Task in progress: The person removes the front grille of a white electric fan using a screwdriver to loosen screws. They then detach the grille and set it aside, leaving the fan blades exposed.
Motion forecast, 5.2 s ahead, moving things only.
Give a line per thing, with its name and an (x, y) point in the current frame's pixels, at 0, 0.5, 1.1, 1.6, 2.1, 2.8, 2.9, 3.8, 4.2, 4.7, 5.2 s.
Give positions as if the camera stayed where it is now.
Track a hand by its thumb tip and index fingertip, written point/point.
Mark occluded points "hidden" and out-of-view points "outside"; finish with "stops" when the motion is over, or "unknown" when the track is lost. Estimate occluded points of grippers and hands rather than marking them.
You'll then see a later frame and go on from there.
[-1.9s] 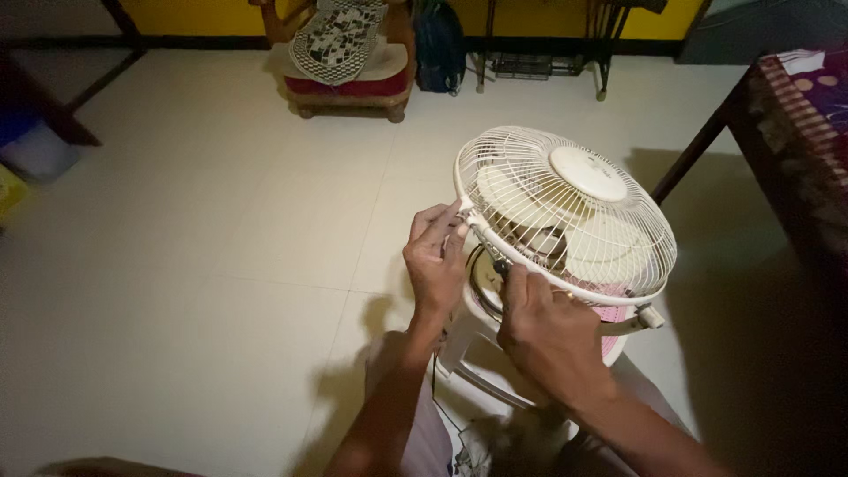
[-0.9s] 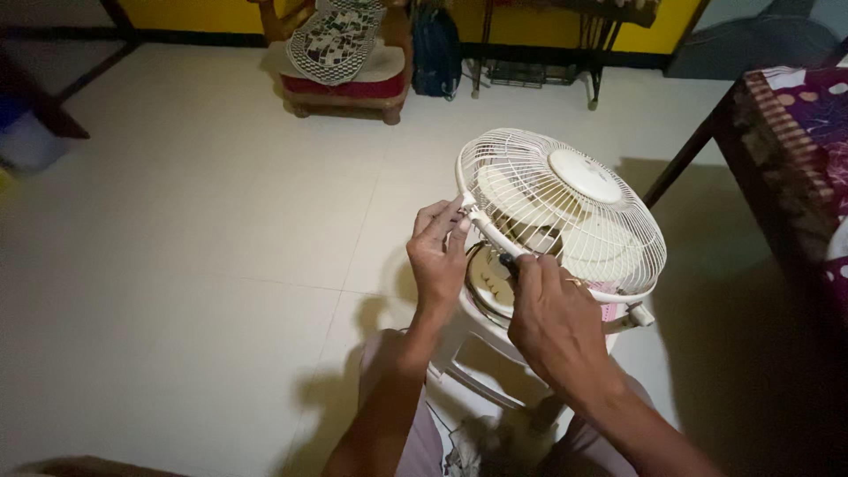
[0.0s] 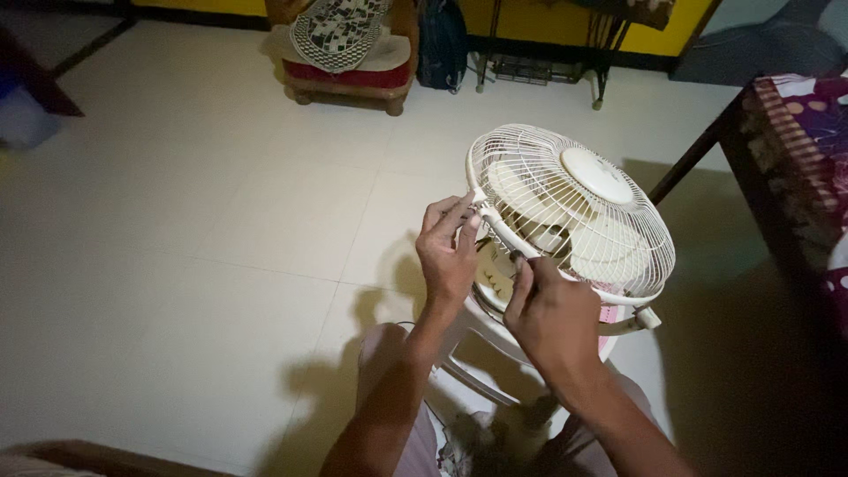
left hand: (477, 217)/(472, 191) (475, 218)/(471, 191) (478, 218)/(474, 192) (471, 221)/(464, 196) (494, 240)/(508, 250) (472, 224)/(466, 203) (476, 220)/(473, 196) stops
right hand: (520, 263)/(529, 282) (524, 287)/(526, 270) (504, 277)/(517, 288) (514, 261)/(519, 282) (508, 270)/(517, 282) (539, 311)/(538, 271) (538, 307)/(538, 270) (527, 288)/(542, 303) (516, 299)/(537, 265) (515, 282)/(531, 288) (540, 255)/(530, 302)

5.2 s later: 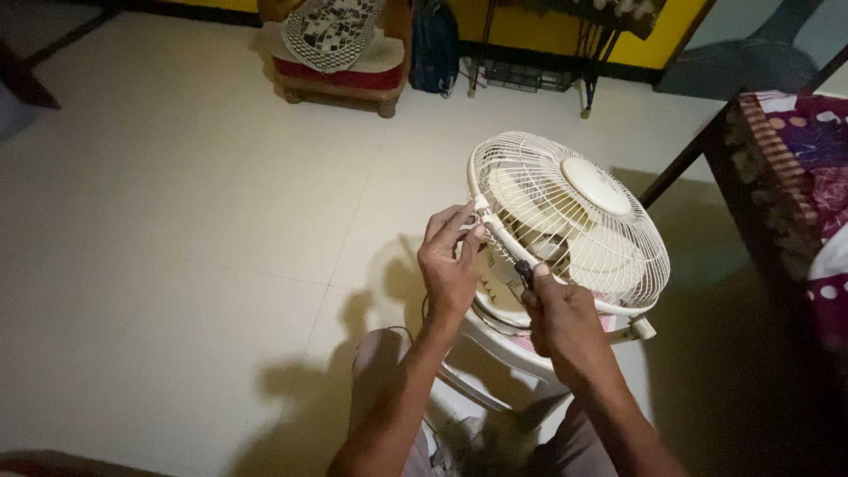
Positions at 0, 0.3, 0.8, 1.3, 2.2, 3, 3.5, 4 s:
black-handled screwdriver: (523, 269) (522, 273) (532, 286) (520, 271) (519, 272) (517, 277) stops
left hand: (481, 227)/(475, 201) (484, 241)/(479, 212) (509, 277)/(527, 261) (471, 236)/(467, 205) (481, 248)/(487, 239) (507, 263)/(518, 270) (502, 262)/(517, 266) (496, 261)/(513, 267)
right hand: (541, 266)/(530, 312) (544, 268)/(536, 305) (537, 311)/(561, 295) (543, 315)/(550, 285) (534, 299)/(541, 314) (523, 320)/(541, 313) (525, 300)/(532, 287) (528, 334)/(541, 317)

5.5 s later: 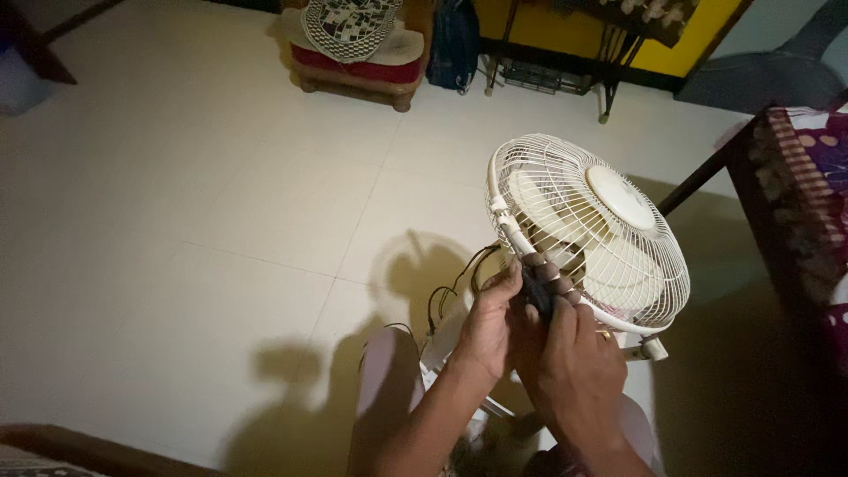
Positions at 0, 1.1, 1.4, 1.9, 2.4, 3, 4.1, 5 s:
left hand: (514, 263)/(540, 265) (503, 226)/(500, 200) (499, 238)/(497, 220) (524, 260)/(528, 263) (500, 231)/(494, 200) stops
right hand: (535, 325)/(559, 300) (546, 292)/(550, 318) (545, 291)/(549, 317) (535, 315)/(561, 296) (549, 312)/(561, 286) (540, 307)/(553, 317) (531, 283)/(543, 292) (552, 272)/(535, 289)

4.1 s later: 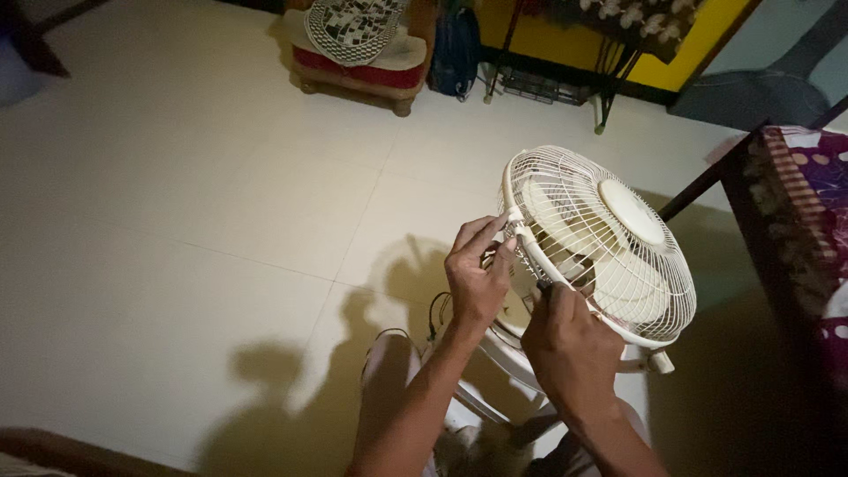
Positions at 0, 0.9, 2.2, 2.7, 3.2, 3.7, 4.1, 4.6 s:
black-handled screwdriver: (543, 285) (549, 286) (543, 285) (546, 282) (756, 343) (714, 299) (740, 291) (716, 309)
left hand: (513, 239)/(508, 213) (512, 239)/(506, 212) (503, 231)/(507, 209) (499, 232)/(508, 210) (543, 134)/(511, 126) (552, 174)/(522, 148) (520, 201)/(510, 173) (479, 239)/(476, 204)
right hand: (540, 293)/(553, 302) (560, 282)/(544, 299) (542, 309)/(552, 291) (551, 292)/(544, 297) (743, 345)/(706, 356) (691, 290)/(664, 290) (694, 285)/(703, 292) (639, 308)/(708, 291)

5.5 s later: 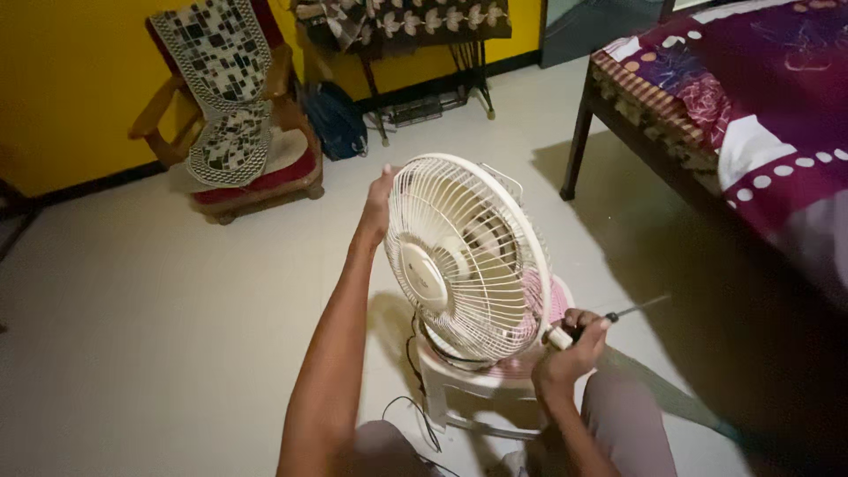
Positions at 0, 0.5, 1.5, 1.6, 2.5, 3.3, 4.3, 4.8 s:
white electric table fan: (469, 262) (458, 262) (439, 265) (436, 265) (444, 265) (446, 263) (460, 266) (460, 260)
black-handled screwdriver: (610, 318) (603, 226) (607, 289) (609, 285) (599, 275) (594, 274) stops
left hand: (386, 165)/(414, 174) (362, 224)/(367, 235) (564, 209)/(551, 190) (565, 222)/(548, 208) (562, 219)/(557, 208) (563, 216)/(560, 208) (531, 180)/(495, 173) (536, 167)/(499, 158)
right hand: (608, 324)/(579, 326) (616, 225)/(588, 238) (605, 303)/(610, 289) (607, 297)/(613, 282) (597, 284)/(600, 284) (597, 277)/(594, 286) (587, 273)/(591, 288) (596, 271)/(592, 280)

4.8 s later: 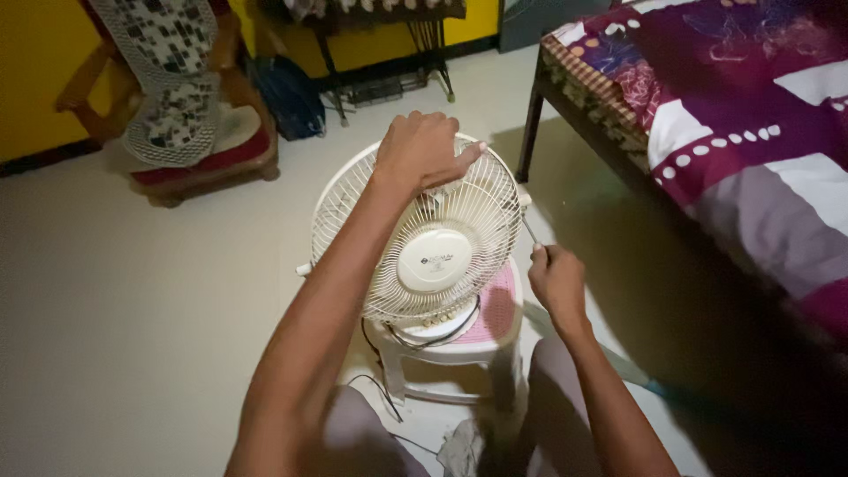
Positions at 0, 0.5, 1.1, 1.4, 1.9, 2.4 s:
white electric table fan: (419, 237) (436, 232) stops
black-handled screwdriver: (537, 244) (490, 378) (556, 255) (537, 227) (544, 238) (547, 244)
left hand: (483, 146)/(451, 136) (334, 328)/(334, 324) (326, 278)/(341, 264) (321, 271)/(339, 259) (326, 269)/(344, 257) (313, 258)/(331, 257)
right hand: (541, 247)/(538, 255) (492, 384)/(494, 383) (552, 253)/(537, 256) (529, 228)/(513, 225) (536, 238)/(521, 235) (534, 247)/(530, 246)

